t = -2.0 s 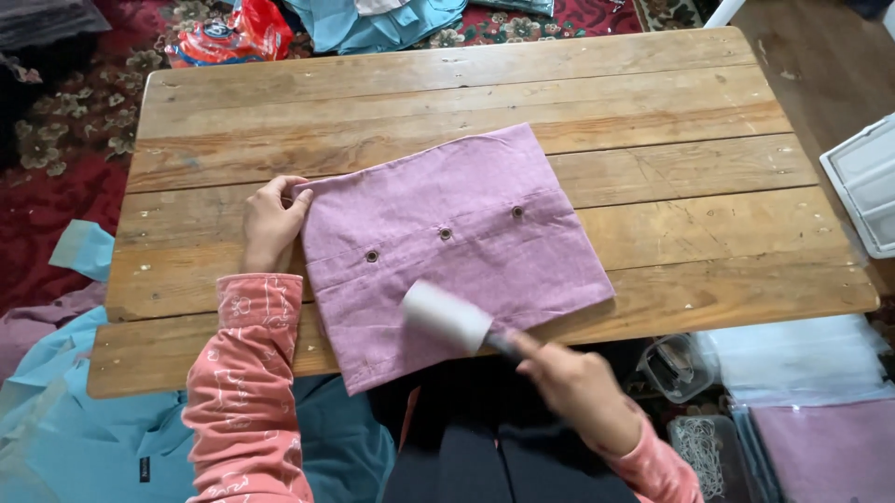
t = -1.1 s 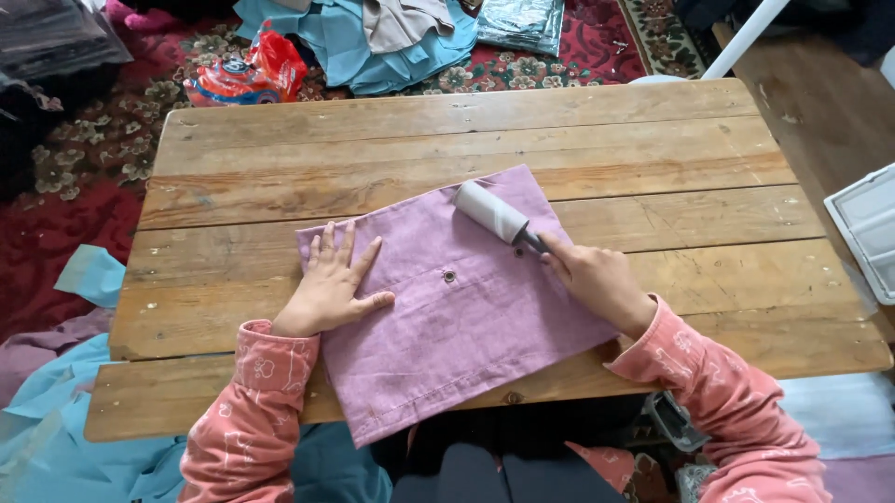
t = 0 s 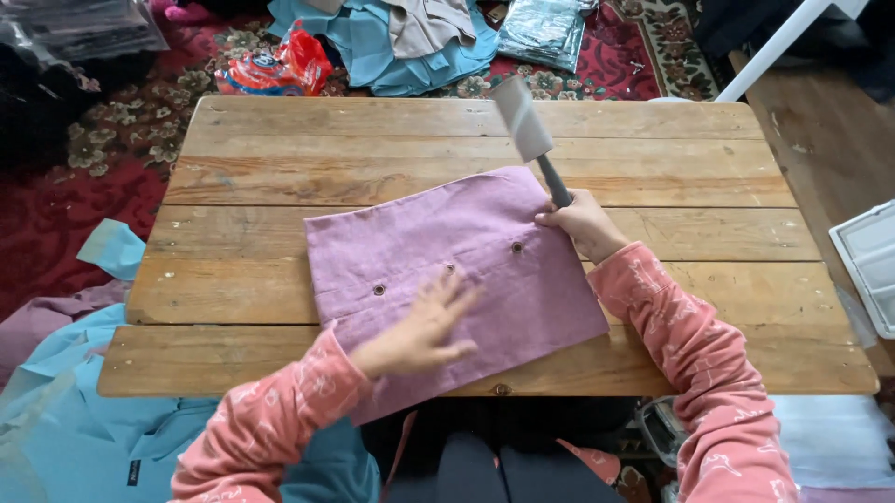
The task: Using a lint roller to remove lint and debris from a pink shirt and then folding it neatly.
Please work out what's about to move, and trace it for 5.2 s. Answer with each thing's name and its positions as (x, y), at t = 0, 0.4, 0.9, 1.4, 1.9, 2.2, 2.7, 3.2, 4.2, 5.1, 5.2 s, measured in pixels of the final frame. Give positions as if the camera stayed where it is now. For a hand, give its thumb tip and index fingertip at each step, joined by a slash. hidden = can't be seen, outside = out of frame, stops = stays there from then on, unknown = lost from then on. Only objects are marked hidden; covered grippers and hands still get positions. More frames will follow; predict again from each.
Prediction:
folded pink shirt: (450, 286) (430, 247) (474, 293) (489, 306) (494, 300) (501, 297) (501, 295) (501, 292) (512, 265) stops
lint roller: (530, 137) (543, 96) (730, 250) (669, 164) (557, 207) (649, 178) (590, 232) (577, 219) (617, 281) (654, 270) (663, 261)
left hand: (474, 348)/(482, 287) (526, 321)/(513, 276) (457, 219)/(457, 214) (354, 197)/(387, 191) (394, 208)/(395, 181) (399, 206)/(400, 183) (399, 204)/(398, 183) (397, 203)/(397, 183) (399, 201)/(401, 185) (405, 211)/(411, 188) (405, 210)/(411, 187)
right hand: (537, 222)/(548, 213) (505, 190)/(529, 189) (610, 258)/(638, 265) (639, 239)/(655, 240) (597, 252)/(595, 235) (662, 244)/(662, 213) (642, 268)/(636, 240) (624, 259)/(618, 229) (660, 355)/(657, 317) (686, 337)/(692, 302) (685, 322)/(690, 292)

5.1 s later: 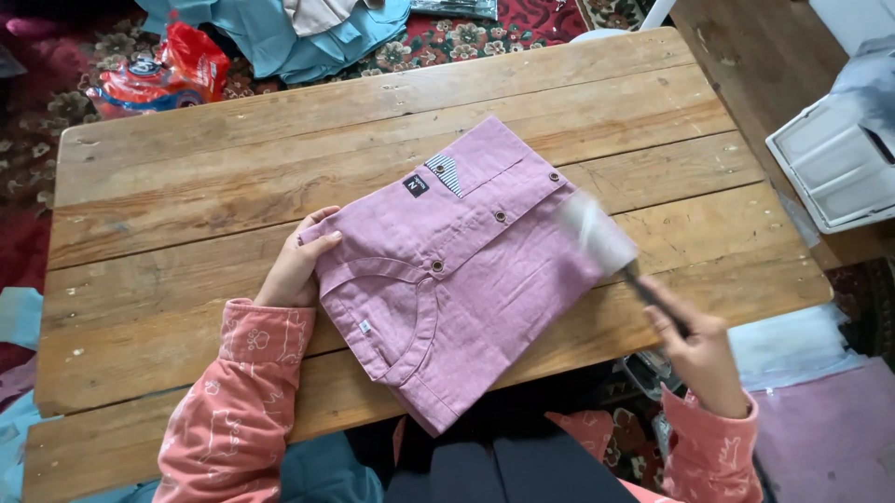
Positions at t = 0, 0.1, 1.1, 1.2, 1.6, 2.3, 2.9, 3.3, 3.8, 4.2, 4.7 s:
folded pink shirt: (468, 268) (466, 268) (465, 261) (464, 259) (464, 263) (466, 256) (465, 257) (476, 258) (481, 256) (478, 260) (520, 270)
lint roller: (610, 247) (617, 235) (463, 353) (460, 367) (583, 230) (561, 226) (557, 192) (554, 179) (610, 111) (598, 153) (545, 153)
left hand: (336, 238)/(338, 209) (336, 237)/(338, 208) (332, 234)/(335, 206) (332, 233)/(334, 206) (335, 235)/(336, 208) (341, 243)/(338, 205) (339, 243)/(336, 206) (344, 245)/(341, 208) (352, 269)/(350, 216) (327, 245)/(374, 204) (404, 193)/(414, 164)
right hand: (652, 311)/(652, 274) (649, 295)/(649, 263) (537, 402)/(511, 368) (542, 401)/(517, 368) (608, 312)/(603, 276) (604, 280)/(596, 251) (601, 247)/(591, 218) (621, 191)/(603, 175) (661, 156)/(650, 135) (654, 180)/(642, 151) (606, 177)/(589, 169)

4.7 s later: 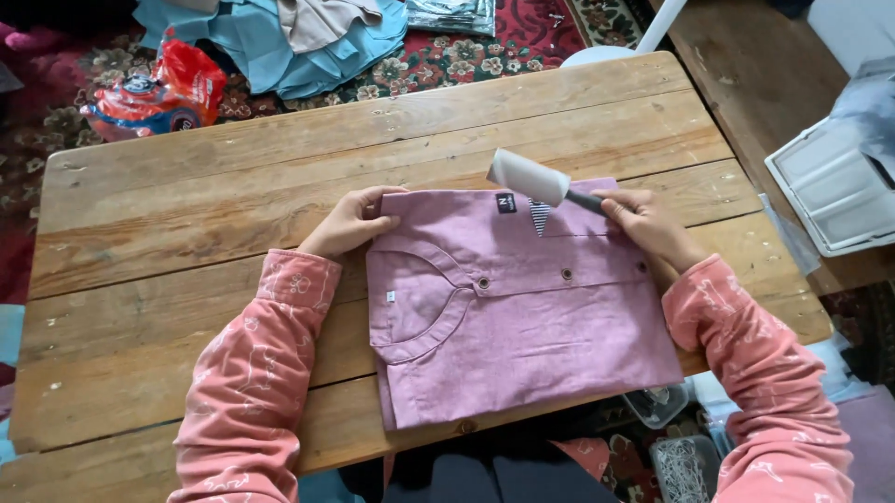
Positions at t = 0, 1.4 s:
lint roller: (543, 183) (452, 220)
left hand: (398, 224)/(409, 194) (387, 203)/(394, 196)
right hand: (605, 208)/(588, 200) (515, 213)/(497, 201)

